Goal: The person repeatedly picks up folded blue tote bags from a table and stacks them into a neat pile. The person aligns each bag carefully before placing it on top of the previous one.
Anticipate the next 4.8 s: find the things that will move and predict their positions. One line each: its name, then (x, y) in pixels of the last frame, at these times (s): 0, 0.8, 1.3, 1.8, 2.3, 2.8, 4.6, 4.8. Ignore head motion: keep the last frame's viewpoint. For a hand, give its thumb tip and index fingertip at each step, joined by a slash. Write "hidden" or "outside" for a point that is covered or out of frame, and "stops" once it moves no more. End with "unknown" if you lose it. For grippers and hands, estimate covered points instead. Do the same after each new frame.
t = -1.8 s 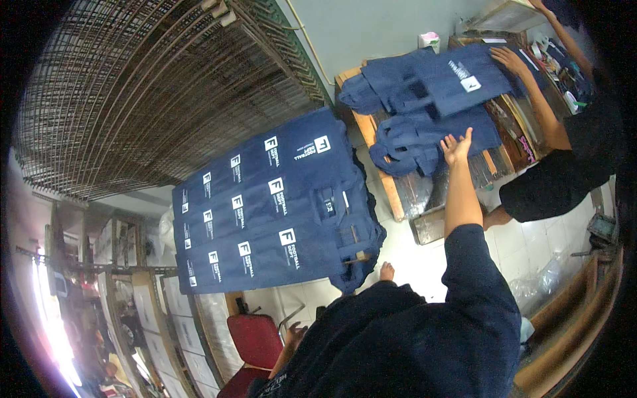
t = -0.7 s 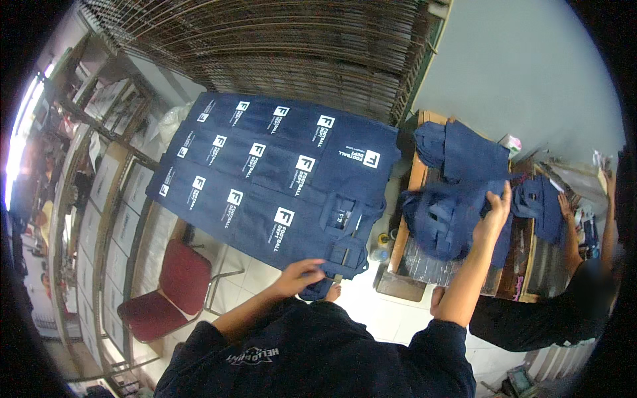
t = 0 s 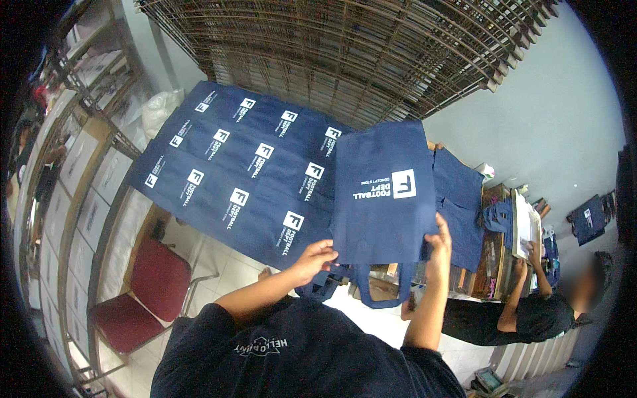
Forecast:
navy tote bag with white logo: (384, 194) (345, 228) (344, 230) (342, 230) (343, 228) (338, 235) stops
navy tote bag with white logo: hidden hidden hidden hidden hidden (529, 232) (491, 239) (500, 255)
left hand: (336, 252)/(335, 243) (303, 256)/(303, 241) (299, 257)/(301, 239) (297, 256)/(299, 240) (297, 255)/(298, 240) (338, 157)/(332, 140) (273, 260)/(273, 258) (301, 273)/(298, 266)
right hand: (430, 238)/(432, 213) (368, 267)/(373, 262) (366, 271)/(370, 267) (364, 272)/(369, 267) (363, 271)/(368, 266) (383, 274)/(388, 273) (493, 237)/(491, 234) (492, 252)/(489, 255)

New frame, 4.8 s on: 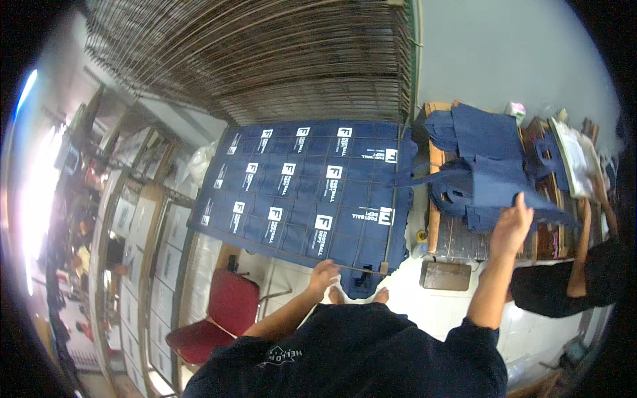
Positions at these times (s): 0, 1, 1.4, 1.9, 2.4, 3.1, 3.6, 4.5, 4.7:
navy tote bag with white logo: (508, 194) (241, 198) (204, 169) (210, 140) (232, 139) stops
left hand: (336, 266)/(335, 261) (241, 199)/(243, 187) (199, 169)/(203, 155) (196, 261)/(189, 257) (241, 333)/(235, 333) (235, 315)/(230, 317) (233, 314)/(228, 314) (242, 314)/(239, 310) (244, 294)/(242, 288)
right hand: (520, 195)/(519, 200) (348, 234)/(352, 219) (270, 193)/(274, 168) (237, 157)/(243, 143) (254, 152)/(264, 141) (255, 154)/(265, 143) (255, 153)/(266, 145) (283, 154)/(293, 143) (388, 147)/(399, 143)

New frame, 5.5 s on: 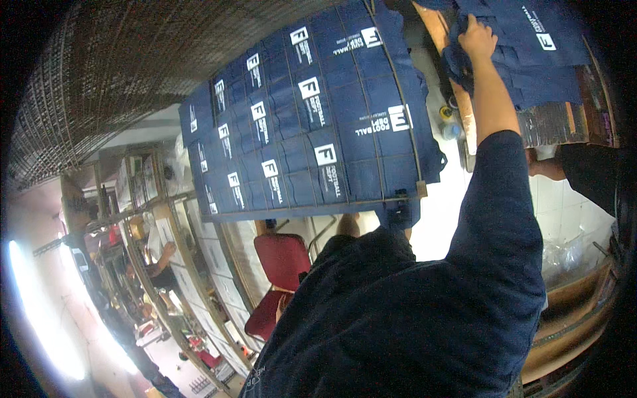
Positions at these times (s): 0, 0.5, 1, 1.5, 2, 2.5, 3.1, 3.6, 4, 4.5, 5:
navy tote bag with white logo: (532, 30) (537, 15) (430, 83) (312, 190) (204, 111) (217, 98) (220, 94) stops
left hand: (296, 305)/(284, 294) (293, 264)/(284, 250) (332, 140)/(391, 146) (312, 133)/(317, 116) (208, 133)/(201, 128) (212, 124)/(206, 123) (214, 123)/(209, 124) (196, 142)/(188, 144) (222, 224)/(214, 230) (343, 246)/(339, 247) (322, 255)/(319, 251)
right hand: (466, 30)/(472, 18) outside unknown

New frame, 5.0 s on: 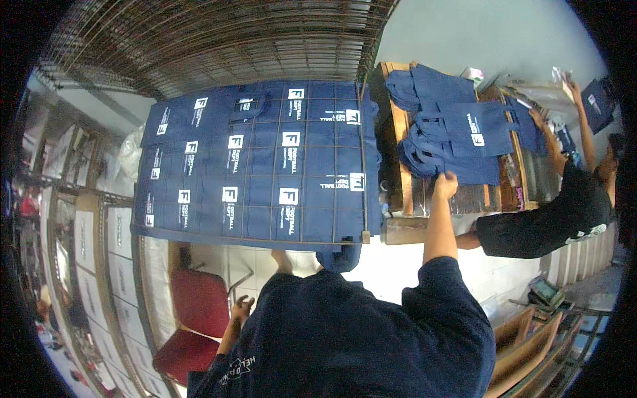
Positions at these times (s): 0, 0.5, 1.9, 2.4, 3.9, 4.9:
navy tote bag with white logo: (475, 129) (470, 127) (429, 242) (256, 145) (245, 108) (241, 107)
left hand: (251, 299)/(246, 296) (233, 346)/(228, 345) (343, 190)/(364, 197) (217, 159)/(214, 147) (210, 132)/(205, 130) (234, 279)/(228, 284)
right hand: (441, 173)/(447, 172) (426, 136)/(429, 126) (594, 276)/(588, 220) (366, 77)/(367, 91) (330, 117)/(337, 108) (396, 154)/(405, 145)

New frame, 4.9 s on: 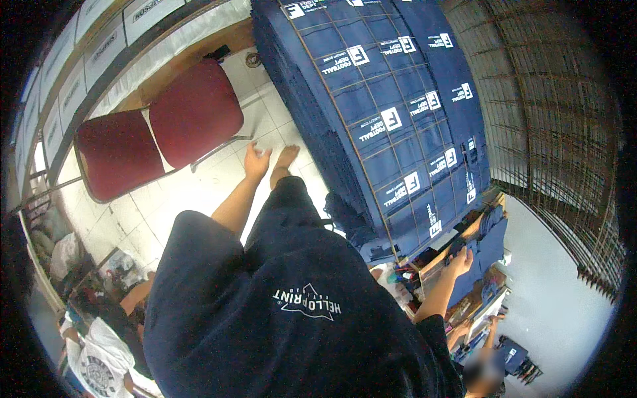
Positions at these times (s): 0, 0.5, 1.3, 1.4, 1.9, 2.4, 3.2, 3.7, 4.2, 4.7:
navy tote bag with white logo: hidden hidden hidden hidden hidden hidden (498, 310) (498, 310) (498, 310) (486, 316)
left hand: (270, 148)/(255, 142) (304, 165)/(297, 157) (343, 153)/(337, 147) (343, 153)/(337, 147) (343, 150)/(339, 143) (342, 148)/(337, 145) (301, 159)/(297, 155) (257, 141)/(252, 139) (264, 168)/(260, 165) (239, 175)/(233, 172)
right hand: (462, 249)/(467, 251) (417, 305)/(419, 307) (412, 309)/(413, 309) (413, 310)/(414, 310) (416, 311)/(417, 311) (417, 310)/(418, 309) (408, 303)/(408, 303) (414, 281)/(415, 282) (437, 288)/(431, 293) (446, 262)/(454, 263)

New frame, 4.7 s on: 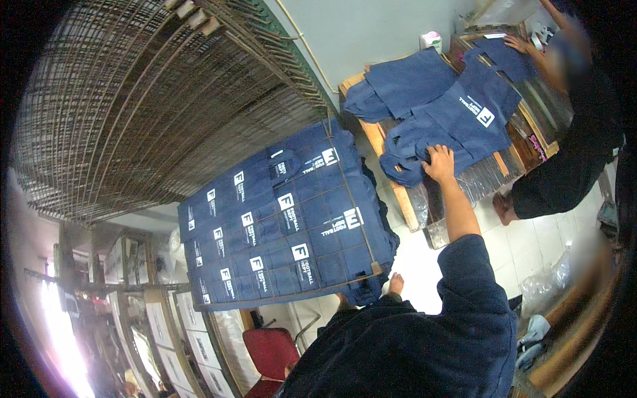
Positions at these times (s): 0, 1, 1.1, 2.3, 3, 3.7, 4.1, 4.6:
navy tote bag with white logo: (476, 109) (296, 358) (296, 369) (260, 179) (276, 171) (283, 165) stops
left hand: (298, 353)/(297, 354) (339, 213)/(383, 216) (340, 212)/(380, 219) (261, 195)/(256, 191) (260, 200)/(257, 196) (273, 200)/(263, 192) (319, 187)/(311, 177) (315, 181)/(312, 175)

